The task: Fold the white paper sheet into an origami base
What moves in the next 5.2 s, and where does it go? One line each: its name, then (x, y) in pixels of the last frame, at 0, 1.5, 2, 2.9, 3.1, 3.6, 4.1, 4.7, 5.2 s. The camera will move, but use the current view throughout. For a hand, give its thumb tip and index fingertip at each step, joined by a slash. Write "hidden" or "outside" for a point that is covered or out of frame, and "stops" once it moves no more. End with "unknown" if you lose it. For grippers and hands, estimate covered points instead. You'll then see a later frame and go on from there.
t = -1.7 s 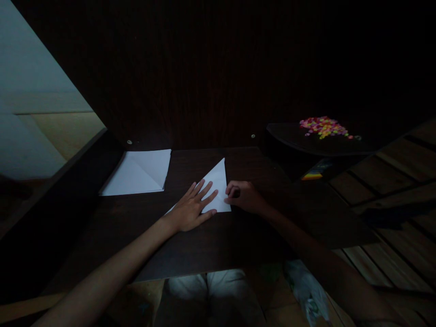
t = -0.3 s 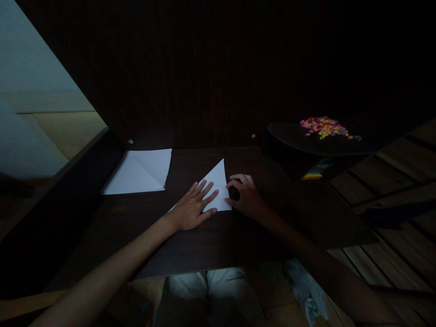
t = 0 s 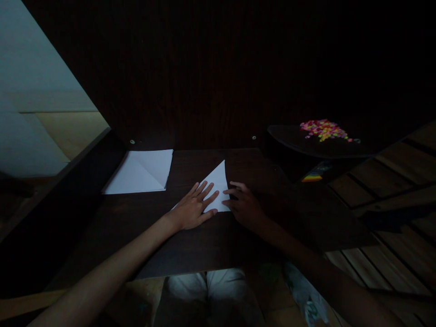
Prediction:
right hand: (229, 204)/(222, 207) (214, 183)/(208, 177) (211, 185)/(204, 179) (220, 174)/(217, 165) (212, 186)/(205, 180) (223, 173)/(220, 166) (218, 167)/(216, 164) (238, 192)/(230, 188) (236, 189)/(232, 187)

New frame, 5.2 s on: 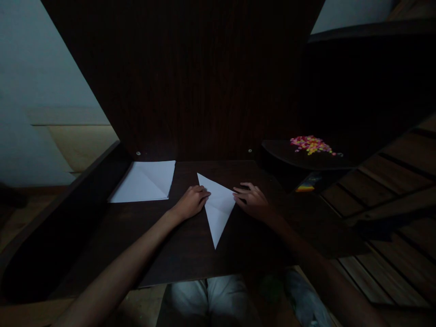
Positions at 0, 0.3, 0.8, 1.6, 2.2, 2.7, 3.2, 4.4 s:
left hand: (207, 197)/(211, 196) (209, 199)/(210, 193) (212, 207)/(210, 194) (220, 234)/(210, 192) (224, 232)/(216, 205) (225, 234)/(216, 204) (225, 236)/(221, 207) (227, 238)/(223, 207)
right hand: (235, 198)/(231, 196) (230, 199)/(228, 196) (226, 207)/(224, 197) (219, 228)/(227, 195) (220, 218)/(227, 195) (225, 207)/(227, 194) (222, 212)/(220, 200) (223, 210)/(221, 194)

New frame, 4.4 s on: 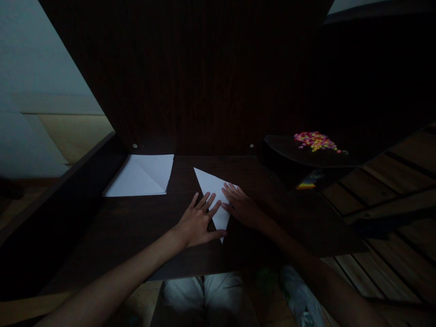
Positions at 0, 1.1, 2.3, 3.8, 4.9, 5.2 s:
left hand: (226, 235)/(222, 203) (220, 232)/(218, 207) (218, 224)/(215, 203) (213, 220)/(210, 197) (201, 185)/(197, 183) (197, 175)/(194, 172)

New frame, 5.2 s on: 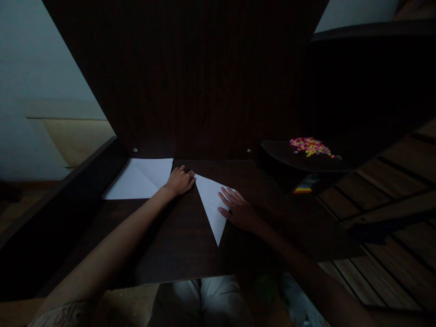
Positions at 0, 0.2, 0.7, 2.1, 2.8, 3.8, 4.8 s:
creased white origami paper sheet: (215, 202) (215, 203) (215, 202) (214, 202) (214, 202) (218, 205) (208, 187)
left hand: (196, 178)/(193, 176) (200, 182)/(194, 177) (202, 193)/(205, 183) (212, 220)/(204, 193) (196, 180)/(193, 173) (204, 178)/(201, 178) (198, 181)/(194, 178)
right hand: (219, 210)/(217, 194) (219, 210)/(218, 194) (219, 210)/(217, 194) (220, 210)/(218, 194) (219, 211)/(218, 192) (231, 198)/(231, 187) (228, 181)/(228, 186)

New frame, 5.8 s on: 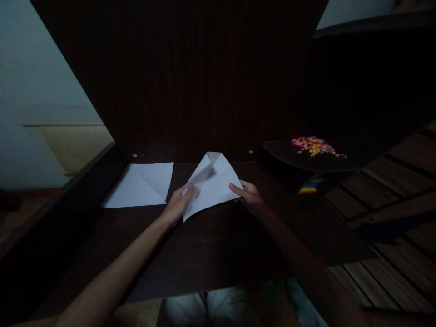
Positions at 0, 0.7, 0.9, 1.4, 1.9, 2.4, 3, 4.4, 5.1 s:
creased white origami paper sheet: (211, 183) (208, 186) (213, 196) (213, 199) (208, 192) (208, 193) (209, 193) (211, 194) (205, 191)
left hand: (196, 183)/(199, 188) (189, 186)/(196, 186) (193, 193)/(195, 193) (195, 191)/(194, 198) (190, 187)/(190, 192) (198, 194)/(194, 189) (194, 188)/(194, 193) (189, 193)/(182, 187) (193, 196)/(186, 182)

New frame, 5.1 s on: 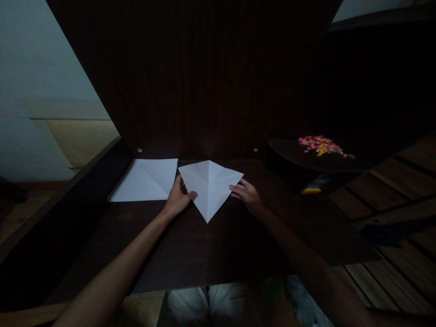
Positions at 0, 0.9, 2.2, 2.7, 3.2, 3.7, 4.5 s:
creased white origami paper sheet: (209, 188) (212, 197) (217, 194) (216, 195) (216, 193) (215, 195) (215, 203)
left hand: (197, 192)/(190, 179) (191, 186)/(188, 178) (205, 202)/(203, 188) (204, 209)/(205, 205) (203, 208)/(204, 194) (203, 208)/(210, 201) (198, 215)/(214, 198)
right hand: (229, 187)/(230, 179) (233, 186)/(233, 184) (226, 198)/(231, 192) (224, 203)/(229, 196) (229, 193)/(234, 183) (224, 198)/(227, 192) (219, 223)/(213, 198)

